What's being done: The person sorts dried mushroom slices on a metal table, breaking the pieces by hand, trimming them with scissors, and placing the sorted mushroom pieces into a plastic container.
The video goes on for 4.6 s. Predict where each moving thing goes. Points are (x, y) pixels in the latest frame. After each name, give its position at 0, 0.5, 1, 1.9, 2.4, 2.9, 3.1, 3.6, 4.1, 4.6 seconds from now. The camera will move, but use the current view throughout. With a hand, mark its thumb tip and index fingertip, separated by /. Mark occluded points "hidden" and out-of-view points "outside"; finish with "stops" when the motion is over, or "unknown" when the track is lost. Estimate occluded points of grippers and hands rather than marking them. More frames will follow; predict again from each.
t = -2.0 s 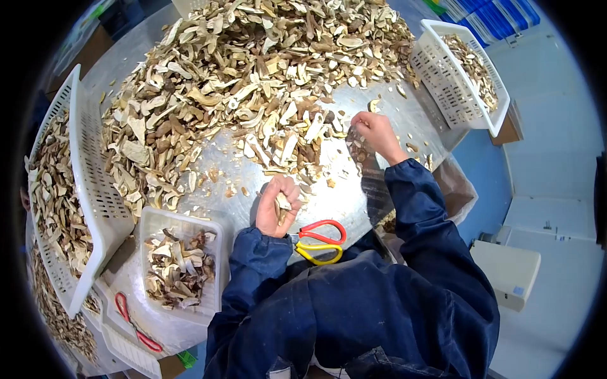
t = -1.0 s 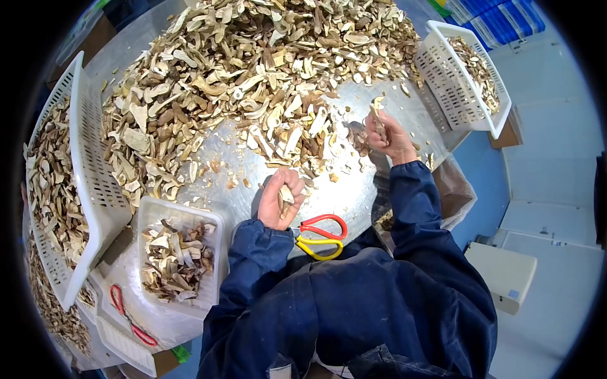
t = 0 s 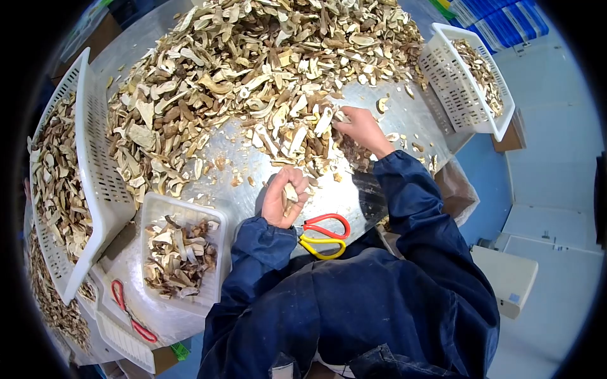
handful of dried mushroom pieces: (289, 194) (289, 195) (299, 194) (284, 219) (278, 233) (177, 260) hidden hidden hidden hidden
few small dried mushroom pieces: (340, 117) (335, 128) (349, 145) (287, 221) (280, 235) (178, 262) hidden hidden hidden hidden
small bunch of pale mushroom slices: hidden hidden hidden hidden (321, 164) (352, 163) (338, 179) (351, 210) (358, 211) (334, 202)
left hand: (285, 171)/(288, 180) (285, 171)/(288, 180) (288, 169)/(305, 158) (271, 198)/(280, 191) (265, 213)/(275, 207) (169, 258)/(169, 246) (190, 248)/(177, 234) (337, 221)/(334, 222) (348, 226)/(345, 230) (282, 197)/(280, 198)
right hand: (337, 123)/(344, 117) (329, 134)/(329, 124) (372, 126)/(340, 128) (313, 156)/(318, 145) (324, 173)/(330, 168) (341, 165)/(339, 167) (328, 183)/(327, 183) (342, 217)/(343, 224) (350, 215)/(353, 228) (337, 204)/(337, 196)

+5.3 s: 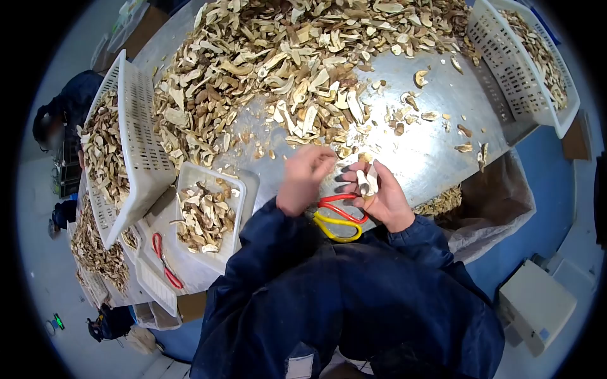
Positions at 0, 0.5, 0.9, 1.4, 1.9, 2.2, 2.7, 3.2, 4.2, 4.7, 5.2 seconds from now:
small bunch of pale mushroom slices: (367, 182) (377, 192) (379, 187) (385, 189) (378, 190) (384, 191) (386, 193) (384, 193) (386, 188) (392, 187) (395, 186)
handful of dried mushroom slices: hidden hidden hidden hidden hidden (299, 117) (304, 138) (322, 148) (311, 144) (308, 154) (346, 146)
left hand: (333, 162)/(334, 156) (328, 162)/(326, 159) (344, 157)/(348, 149) (330, 141)/(333, 138) (318, 128)/(306, 113) (311, 124)/(308, 110) (314, 146)/(313, 135) (331, 152)/(322, 142) (321, 146)/(319, 138) (314, 139)/(316, 130) (354, 152)/(349, 145)
right hand: (375, 163)/(357, 169) (374, 173)/(368, 178) (381, 164)/(364, 167) (384, 170)/(374, 175) (376, 174)/(363, 168) (380, 176)/(373, 175) (383, 176)/(377, 176) (382, 174)/(374, 176) (385, 170)/(376, 170) (393, 170)/(385, 169) (396, 167)/(390, 171)

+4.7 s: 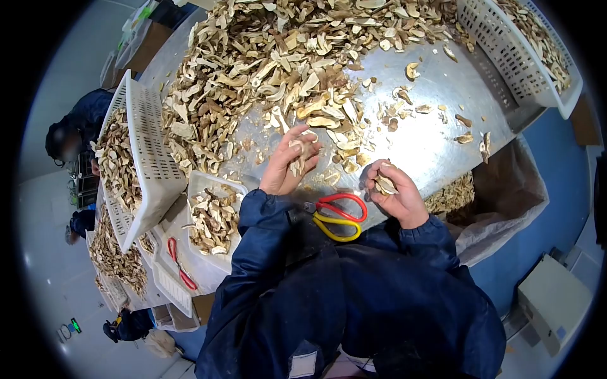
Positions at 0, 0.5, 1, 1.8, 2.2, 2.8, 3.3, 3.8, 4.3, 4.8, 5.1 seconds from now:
scissors with red and yellow handles: (320, 211) (320, 211) (320, 211) (320, 211) (320, 211) (320, 211) (320, 211) (320, 211) (259, 235) (264, 252) (278, 250)
small bunch of pale mushroom slices: (385, 184) (387, 183) (383, 176) (385, 180) (306, 212) (347, 191) hidden hidden hidden hidden hidden
handful of dried mushroom slices: (300, 156) (339, 146) (341, 175) (339, 215) (311, 214) (196, 239) hidden hidden hidden hidden hidden
single pale mushroom slice: hidden hidden hidden hidden hidden hidden hidden (186, 219) (205, 217) (277, 210) (273, 211)
left hand: (303, 142)/(305, 133) (346, 151)/(341, 144) (357, 183)/(352, 179) (335, 189)/(348, 192) (295, 195)/(308, 190) (182, 249)/(185, 237) (210, 214)/(199, 215) (196, 221)/(193, 220) (203, 223)/(211, 212) (272, 217)/(280, 215) (272, 218)/(278, 213)
right hand: (385, 166)/(376, 166) (387, 163)/(381, 168) (367, 177)/(367, 178) (386, 160)/(374, 161) (311, 203)/(296, 194) (352, 147)/(336, 154) (358, 143)/(345, 149) (335, 182)/(331, 182) (332, 224)/(313, 194) (321, 253)/(324, 214) (327, 248)/(331, 225)

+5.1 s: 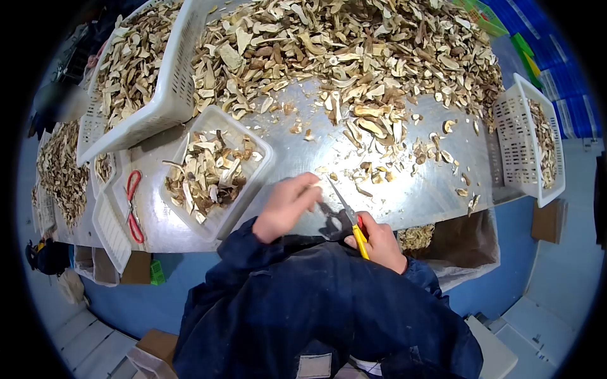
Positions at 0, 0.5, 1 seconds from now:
scissors with red and yellow handles: (355, 223) (379, 224) (413, 214)
left hand: (316, 191)/(318, 189) (302, 147)/(305, 135) (375, 131)/(381, 123)
right hand: (347, 240)/(356, 219) (392, 218)/(373, 233) (430, 214)/(405, 213)

